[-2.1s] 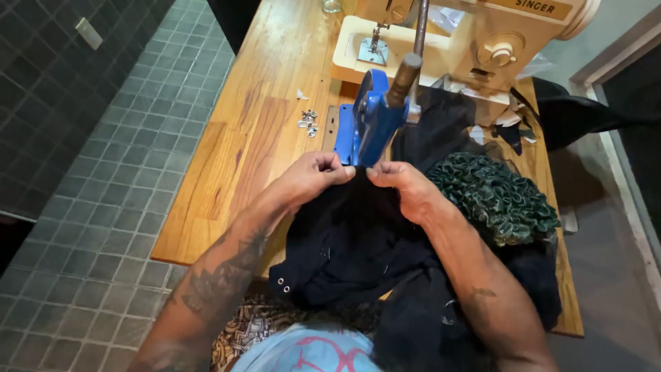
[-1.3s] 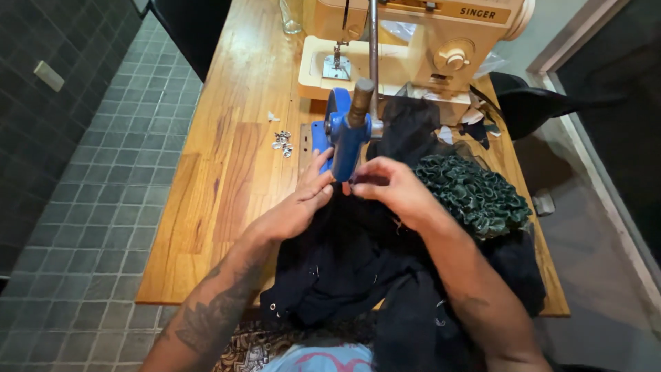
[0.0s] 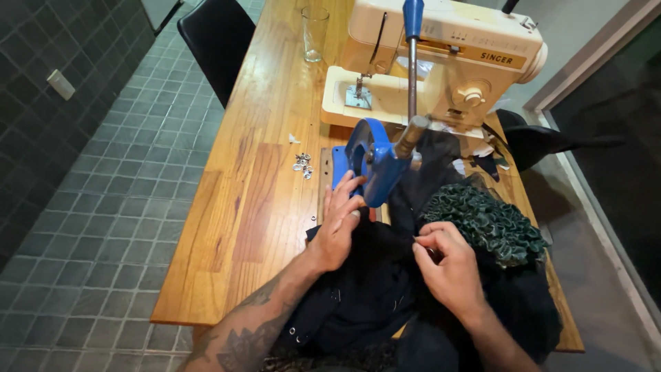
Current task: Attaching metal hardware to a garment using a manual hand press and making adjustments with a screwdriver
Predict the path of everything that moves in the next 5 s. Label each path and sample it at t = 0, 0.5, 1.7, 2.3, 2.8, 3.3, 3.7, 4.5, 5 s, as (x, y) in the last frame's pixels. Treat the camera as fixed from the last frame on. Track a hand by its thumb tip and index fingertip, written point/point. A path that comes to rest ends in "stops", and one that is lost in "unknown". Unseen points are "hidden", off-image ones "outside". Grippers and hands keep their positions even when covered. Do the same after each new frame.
small silver scissors: (422, 247) (406, 266) (394, 222) (393, 220) (391, 217) (393, 223) (391, 225) (390, 227) (385, 232)
right hand: (416, 244)/(417, 248) (415, 275)/(400, 250) (398, 212)/(377, 214) (397, 210)/(376, 215) (392, 206)/(373, 212) (398, 215)/(377, 216) (395, 216)/(376, 213) (394, 222)/(375, 215) (387, 232)/(374, 218)

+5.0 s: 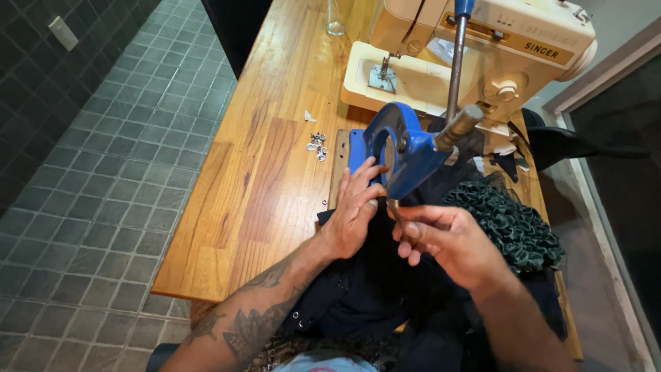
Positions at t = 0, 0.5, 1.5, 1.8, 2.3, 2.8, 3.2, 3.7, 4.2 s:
small silver scissors: (405, 227) (406, 226) (404, 229) (395, 227) (391, 229) (407, 237) (410, 215) (428, 259) (402, 255)
right hand: (408, 228)/(394, 212) (413, 225)/(394, 213) (409, 231)/(394, 218) (398, 241)/(390, 219) (392, 241)/(388, 218) (422, 261)/(406, 244) (421, 238)/(406, 221) (424, 216)/(419, 202) (394, 219)/(398, 203)

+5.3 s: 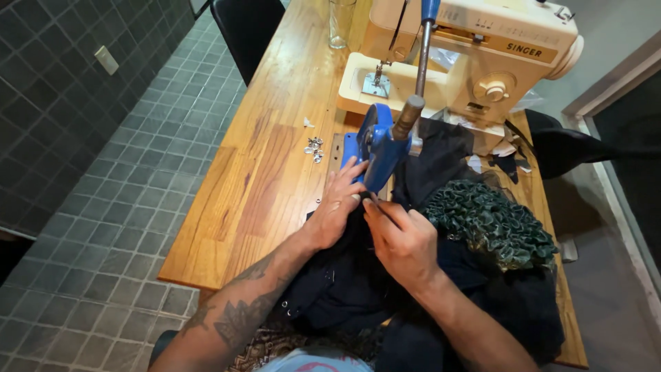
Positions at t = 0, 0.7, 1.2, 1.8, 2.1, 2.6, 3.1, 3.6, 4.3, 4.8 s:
small silver scissors: (378, 208) (374, 228) (371, 243) (379, 232) (388, 226) (388, 220) (403, 188) (418, 156) (452, 88) (476, 105)
blue-handled press lever: (423, 56) (423, 56) (423, 56) (423, 56) (423, 56) (423, 56) (423, 56) (423, 56) (440, 32) (466, 47)
left hand: (358, 197)/(367, 200) (358, 196)/(370, 199) (358, 197)/(367, 202) (355, 189)/(363, 182) (357, 195)/(354, 193) (347, 176)/(347, 171) (365, 196)/(366, 188) (368, 198)/(367, 193) (365, 198)/(364, 196) (363, 197)/(363, 199)
right hand: (366, 211)/(362, 202) (366, 202)/(362, 197) (371, 204)/(370, 199) (361, 193)/(368, 195) (365, 196)/(371, 190) (358, 192)/(364, 187) (368, 198)/(375, 191) (426, 122)/(417, 131) outside (475, 10)/outside

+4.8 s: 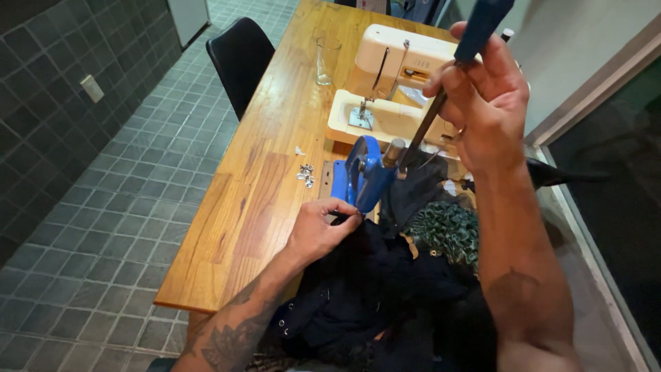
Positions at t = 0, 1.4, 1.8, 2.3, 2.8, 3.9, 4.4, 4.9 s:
black garment with eyelets: (359, 289) (355, 295) (357, 296) (366, 289) (361, 299) (361, 297) (358, 294) (382, 257)
small silver scissors: (452, 138) (498, 282) (502, 300) (483, 344) (469, 355) (459, 144) (421, 147) (365, 267)
blue-handled press lever: (442, 95) (455, 173) (447, 185) (440, 207) (439, 223) (439, 75) (408, 91) (408, 91)
left hand: (358, 216)/(358, 218) (359, 229)/(354, 201) (357, 238)/(353, 215) (357, 238)/(353, 217) (358, 238)/(354, 218) (354, 247)/(353, 218) (352, 242)/(347, 207) (355, 272)/(353, 242)
right hand: (448, 71)/(457, 29) (513, 185)/(492, 137) (532, 200)/(479, 160) (507, 282)/(458, 221) (501, 312)/(458, 246) (501, 40)/(460, 57) (461, 98)/(436, 93) (368, 311)/(365, 317)

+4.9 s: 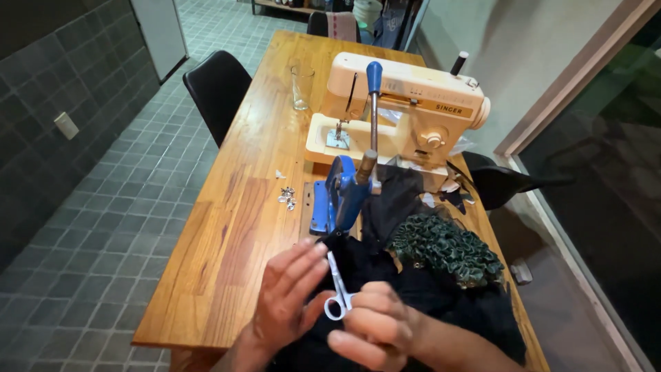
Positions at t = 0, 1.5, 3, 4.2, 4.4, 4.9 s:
black garment with eyelets: (356, 277) (343, 299) (347, 300) (334, 298) stops
small silver scissors: (338, 288) (260, 237) stops
left hand: (331, 294)/(326, 264) (323, 237)/(330, 225) (306, 266)/(299, 261) (275, 232)/(285, 246) (273, 233)/(281, 254) (281, 238)/(279, 248)
right hand: (345, 333)/(340, 341) (347, 233)/(345, 226) (351, 249)/(351, 241) (354, 237)/(356, 240) stops

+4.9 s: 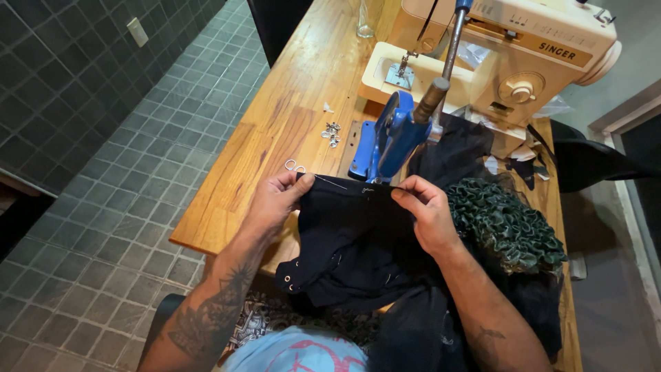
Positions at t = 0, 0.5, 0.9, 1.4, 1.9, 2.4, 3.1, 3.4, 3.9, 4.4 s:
black garment with eyelets: (356, 248) (357, 249) (356, 250) (355, 270) (355, 269) (359, 270) stops
left hand: (315, 177)/(311, 186) (306, 172)/(306, 186) (309, 174)/(308, 173) (311, 218)/(300, 218) (340, 132)/(339, 130) (340, 127)/(338, 130) (373, 177)/(378, 172) (379, 181)/(384, 177) stops
right hand: (392, 192)/(393, 194) (394, 189)/(398, 195) (389, 199)/(392, 197) (364, 235)/(365, 226) stops

